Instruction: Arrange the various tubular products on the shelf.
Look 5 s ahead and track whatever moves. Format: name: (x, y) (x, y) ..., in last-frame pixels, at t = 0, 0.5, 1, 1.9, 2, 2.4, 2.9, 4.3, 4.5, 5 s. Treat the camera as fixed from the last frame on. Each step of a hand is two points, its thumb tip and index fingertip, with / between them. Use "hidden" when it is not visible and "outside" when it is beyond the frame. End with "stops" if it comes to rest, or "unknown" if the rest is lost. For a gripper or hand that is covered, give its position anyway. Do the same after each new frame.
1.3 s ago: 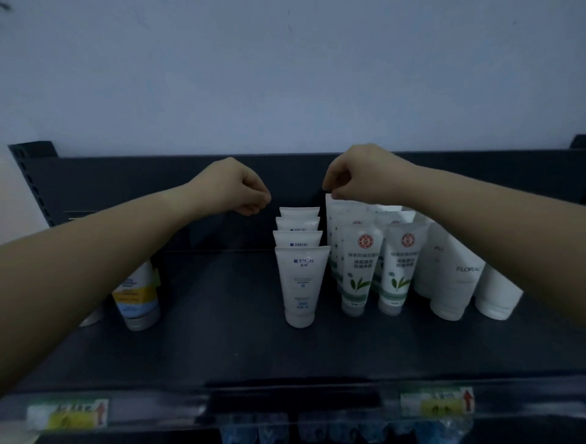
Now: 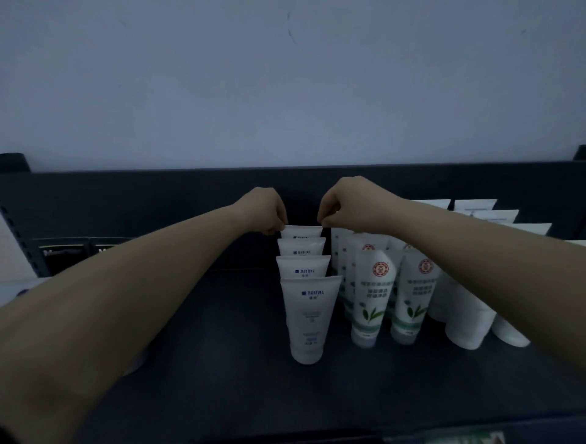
white and yellow Nivea Men tube: (35, 340) (35, 340) (35, 340) (35, 340) (35, 340) (35, 340) (35, 340) (23, 329) stops
white and yellow Nivea Men tube: (136, 363) (136, 363) (136, 363) (136, 363) (136, 363) (136, 363) (136, 363) (109, 326) (110, 324) (110, 320)
left hand: (280, 225)/(283, 225) (278, 227)/(280, 229) (280, 226)/(284, 223) (248, 342)/(237, 302) (238, 381)/(226, 326) outside outside outside/(13, 292) (1, 304)/(10, 297) (9, 304)/(7, 298)
right hand: (324, 219)/(317, 220) (329, 218)/(322, 221) (328, 222)/(322, 223) (349, 315)/(332, 272) (346, 345)/(327, 299) outside/(266, 397) outside (122, 313)/(129, 298) (124, 310)/(127, 297) (124, 305)/(127, 294)

